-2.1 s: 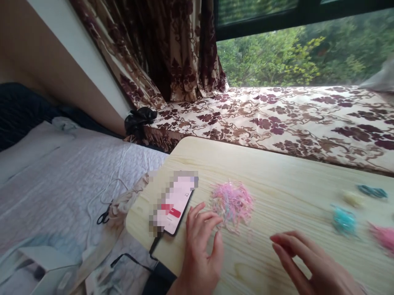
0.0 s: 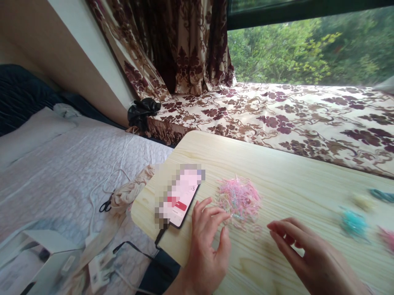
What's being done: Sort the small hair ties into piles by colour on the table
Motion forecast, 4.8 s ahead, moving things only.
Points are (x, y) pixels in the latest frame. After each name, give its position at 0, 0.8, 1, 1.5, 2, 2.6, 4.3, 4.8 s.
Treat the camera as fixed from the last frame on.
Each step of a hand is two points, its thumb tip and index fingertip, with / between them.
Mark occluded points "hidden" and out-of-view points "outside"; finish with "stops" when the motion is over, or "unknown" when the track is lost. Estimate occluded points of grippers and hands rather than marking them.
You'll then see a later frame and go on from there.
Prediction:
small light blue hair tie: hidden (243, 213) (243, 217) (247, 216) (290, 227) (361, 213) hidden hidden
left hand: (220, 227)/(231, 219) (219, 227)/(231, 218) (219, 227)/(230, 216) (219, 226)/(230, 216) (218, 225)/(229, 217) (219, 226)/(228, 217) (226, 243)/(239, 230) (229, 246)/(242, 233)
right hand: (269, 231)/(267, 227) (253, 214)/(249, 216) (253, 215)/(248, 215) (251, 215)/(251, 222) (298, 226)/(296, 240) (356, 207)/(364, 216) unknown

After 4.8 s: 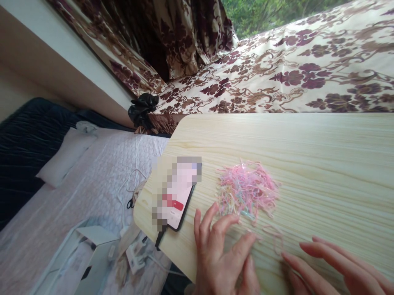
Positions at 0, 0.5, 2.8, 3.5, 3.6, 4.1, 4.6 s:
small pale purple hair tie: (278, 244) (279, 251) hidden hidden outside hidden hidden
left hand: (237, 251)/(252, 236) (230, 247)/(244, 230) (235, 245)/(248, 237) (236, 245)/(251, 239) (236, 245)/(251, 239) (236, 246)/(250, 238) (232, 243)/(245, 233)

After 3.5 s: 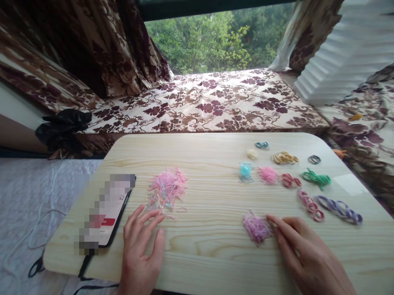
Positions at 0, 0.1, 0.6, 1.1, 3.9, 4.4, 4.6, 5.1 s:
right hand: (274, 232)/(264, 217) (273, 234)/(262, 219) (268, 219)/(266, 221) (268, 217)/(270, 226) (254, 235)/(244, 219) (260, 228)/(251, 210) unknown

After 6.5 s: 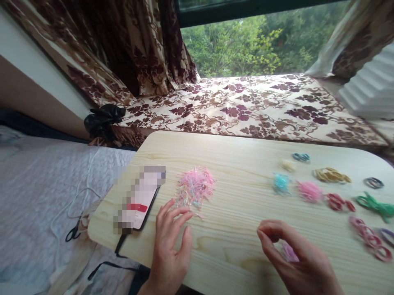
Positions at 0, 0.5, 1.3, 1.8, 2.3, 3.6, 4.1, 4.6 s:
small pale pink hair tie: (257, 230) (262, 223) (246, 220) (290, 233) stops
right hand: (261, 234)/(262, 239) (265, 228)/(262, 224) (249, 217)/(241, 220) (305, 245)/(300, 235) (330, 257)/(323, 254) unknown

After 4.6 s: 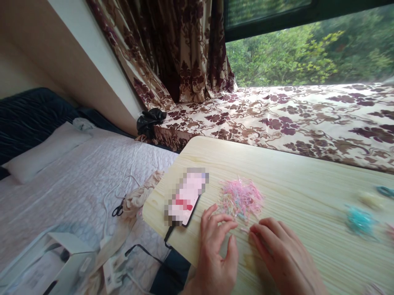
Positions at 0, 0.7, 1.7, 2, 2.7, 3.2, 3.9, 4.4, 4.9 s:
small pink hair tie: (244, 230) (267, 241) (306, 257) (338, 270) outside outside outside outside hidden
right hand: (252, 230)/(251, 236) (270, 245)/(267, 253) (317, 266)/(307, 258) (348, 281)/(340, 272) outside outside outside outside unknown

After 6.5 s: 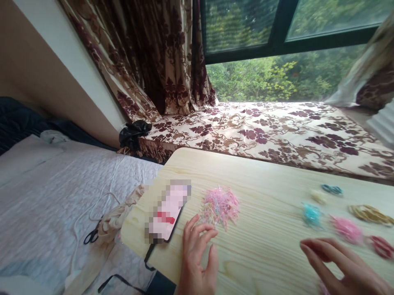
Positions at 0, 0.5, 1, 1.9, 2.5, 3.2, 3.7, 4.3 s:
small turquoise hair tie: (300, 243) (322, 218) hidden hidden hidden hidden hidden hidden
small translucent pale hair tie: hidden hidden hidden (223, 218) (231, 224) (235, 256) (238, 253) (239, 204)
left hand: (208, 245)/(218, 234) (207, 242)/(217, 233) (206, 244)/(216, 233) (206, 245)/(215, 231) (207, 247)/(216, 233) (212, 240)/(219, 228) (218, 233)/(216, 222) (207, 223)/(214, 214)
right hand: (295, 253)/(295, 247) (325, 217)/(323, 221) unknown

